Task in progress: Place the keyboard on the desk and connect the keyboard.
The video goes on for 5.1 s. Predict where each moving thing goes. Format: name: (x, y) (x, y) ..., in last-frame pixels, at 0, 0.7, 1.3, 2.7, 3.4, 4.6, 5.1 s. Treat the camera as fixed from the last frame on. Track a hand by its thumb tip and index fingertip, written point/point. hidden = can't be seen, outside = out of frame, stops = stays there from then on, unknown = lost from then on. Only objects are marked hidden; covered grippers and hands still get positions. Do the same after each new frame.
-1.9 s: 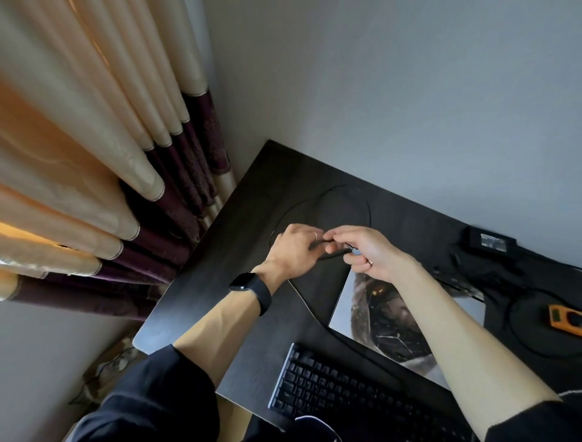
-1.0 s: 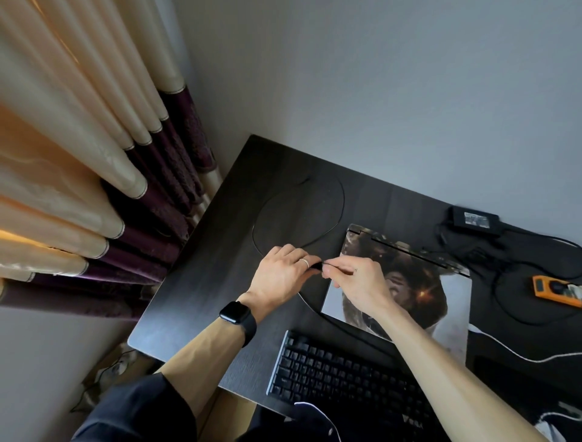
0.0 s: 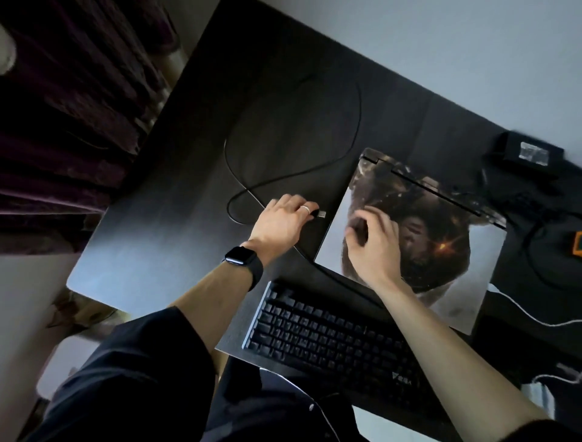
black keyboard: (341, 351) (341, 351) (341, 351) (341, 351) (341, 351) (372, 350) (377, 357)
black keyboard USB cable: (282, 178) (265, 171) (269, 167) (275, 159) (271, 162) stops
left hand: (308, 215)/(313, 204) (316, 206)/(322, 200) (319, 207)/(325, 200) (323, 209)/(330, 201) (293, 276)/(291, 248) (291, 352)/(299, 308) (288, 359)/(299, 316)
right hand: (350, 231)/(356, 217) (351, 201)/(358, 187) (350, 201)/(358, 186) (349, 201)/(359, 186) (368, 269)/(381, 251) (417, 427)/(448, 407) (416, 427)/(451, 408)

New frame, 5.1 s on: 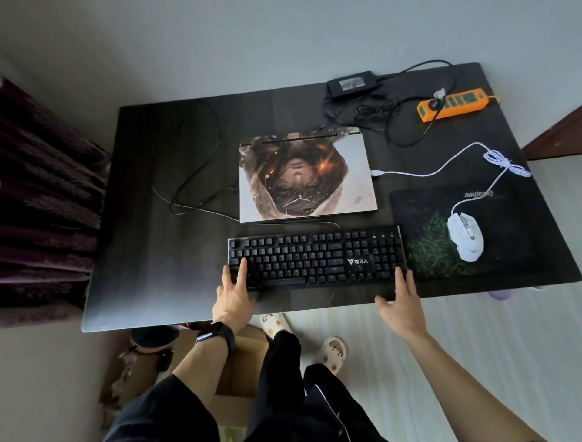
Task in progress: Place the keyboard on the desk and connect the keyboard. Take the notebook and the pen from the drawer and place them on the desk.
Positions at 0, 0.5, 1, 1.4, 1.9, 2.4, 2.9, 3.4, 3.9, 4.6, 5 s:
left hand: (252, 295)/(242, 258) (250, 304)/(243, 265) (305, 282)/(306, 244) (545, 386)/(576, 346) outside unknown
right hand: (378, 296)/(399, 268) (379, 295)/(399, 267) (388, 320)/(405, 298) outside unknown

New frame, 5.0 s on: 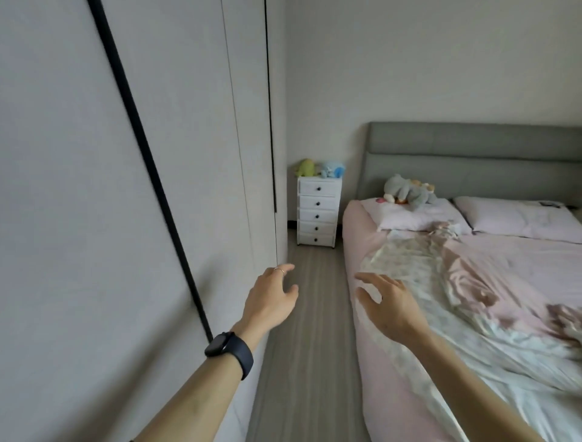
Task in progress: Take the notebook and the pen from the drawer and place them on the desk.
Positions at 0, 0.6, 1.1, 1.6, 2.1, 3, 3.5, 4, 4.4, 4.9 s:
left hand: (294, 285)/(293, 265) (319, 183)/(318, 174) (325, 166)/(325, 160) (325, 168)/(325, 166) (321, 176)/(319, 178) (320, 188)/(323, 188) (319, 196)/(321, 199) (309, 200)/(309, 202) (313, 185)/(311, 187) (311, 194)/(303, 195)
right hand: (360, 289)/(355, 274) (356, 183)/(354, 180) (350, 166)/(349, 165) (345, 167)/(344, 167) (334, 177)/(334, 179) (335, 185)/(337, 181) (330, 186)/(337, 179) (330, 189)/(334, 183) (326, 192)/(329, 192) (326, 192)/(330, 195)

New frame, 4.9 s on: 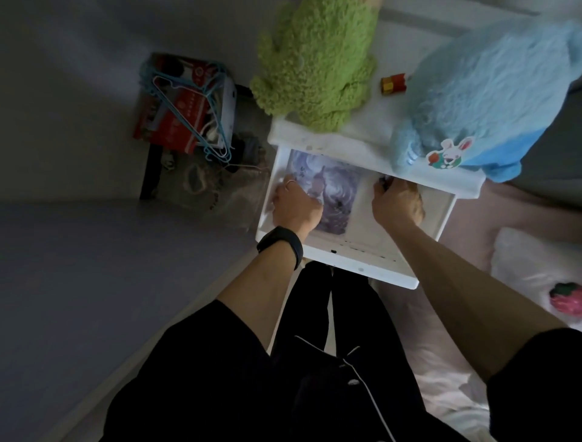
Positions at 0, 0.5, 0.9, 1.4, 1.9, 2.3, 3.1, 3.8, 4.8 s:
white top drawer with black knob: (350, 219) (350, 219) (350, 219) (350, 219) (350, 219) (364, 222) (372, 215) hidden hidden
purple illustrated notebook: (322, 193) (331, 187) (335, 208) (255, 267) (269, 384) (284, 361) (281, 407) outside outside
black pen: (386, 183) (370, 195) (386, 234) (373, 270) (361, 284) (353, 262) (353, 261) outside outside
left hand: (315, 198)/(291, 181) (308, 179)/(290, 180) (316, 201)/(303, 209) (245, 275)/(233, 286) (251, 394)/(246, 408) (267, 373)/(263, 385) (266, 425)/(266, 430) outside outside
right hand: (380, 182)/(397, 179) (369, 214)/(375, 216) (382, 236)/(379, 246) (354, 288)/(365, 289) (360, 290)/(360, 291) (354, 273)/(353, 265) (350, 278)/(366, 291) outside outside

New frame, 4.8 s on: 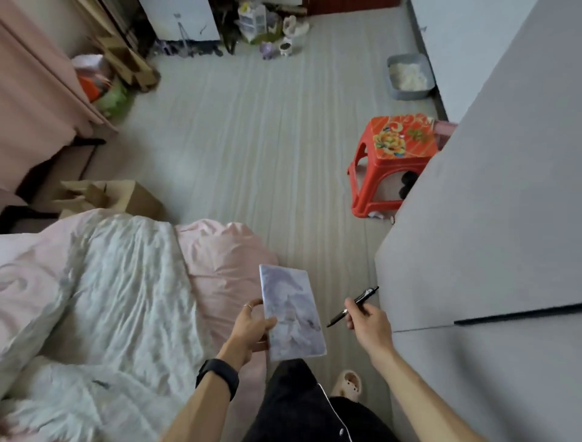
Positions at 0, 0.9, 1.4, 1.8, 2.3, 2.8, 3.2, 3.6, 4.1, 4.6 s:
purple illustrated notebook: (292, 312) (263, 80) (223, 13) outside outside outside outside outside outside outside
black pen: (353, 306) (306, 78) (254, 6) outside outside outside outside outside outside outside
left hand: (275, 320)/(267, 302) (256, 97)/(250, 91) (221, 32)/(213, 30) (170, 0)/outside outside outside outside outside outside outside
right hand: (346, 299)/(346, 319) (305, 83)/(306, 92) (253, 12)/(257, 21) outside outside outside outside outside outside outside

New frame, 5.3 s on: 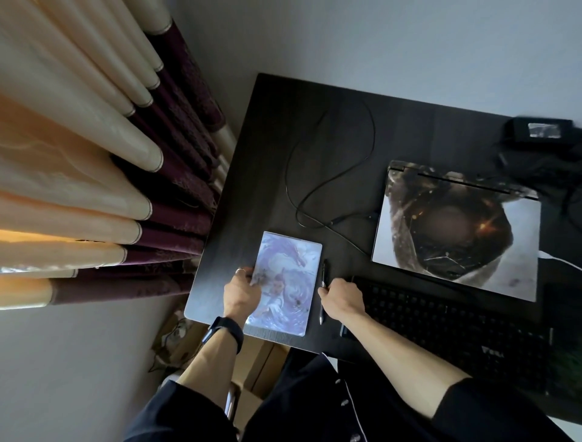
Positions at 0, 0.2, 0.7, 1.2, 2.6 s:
purple illustrated notebook: (285, 283) (284, 282) (285, 279) (285, 279) (296, 288)
left hand: (256, 280)/(253, 273) (257, 280)/(254, 272) (255, 277)/(253, 269) (256, 284)/(249, 263) (401, 336)/(396, 302)
right hand: (322, 287)/(333, 294) (323, 284)/(333, 292) (319, 282)/(326, 290) (320, 283)/(326, 290) (469, 364)/(468, 349)

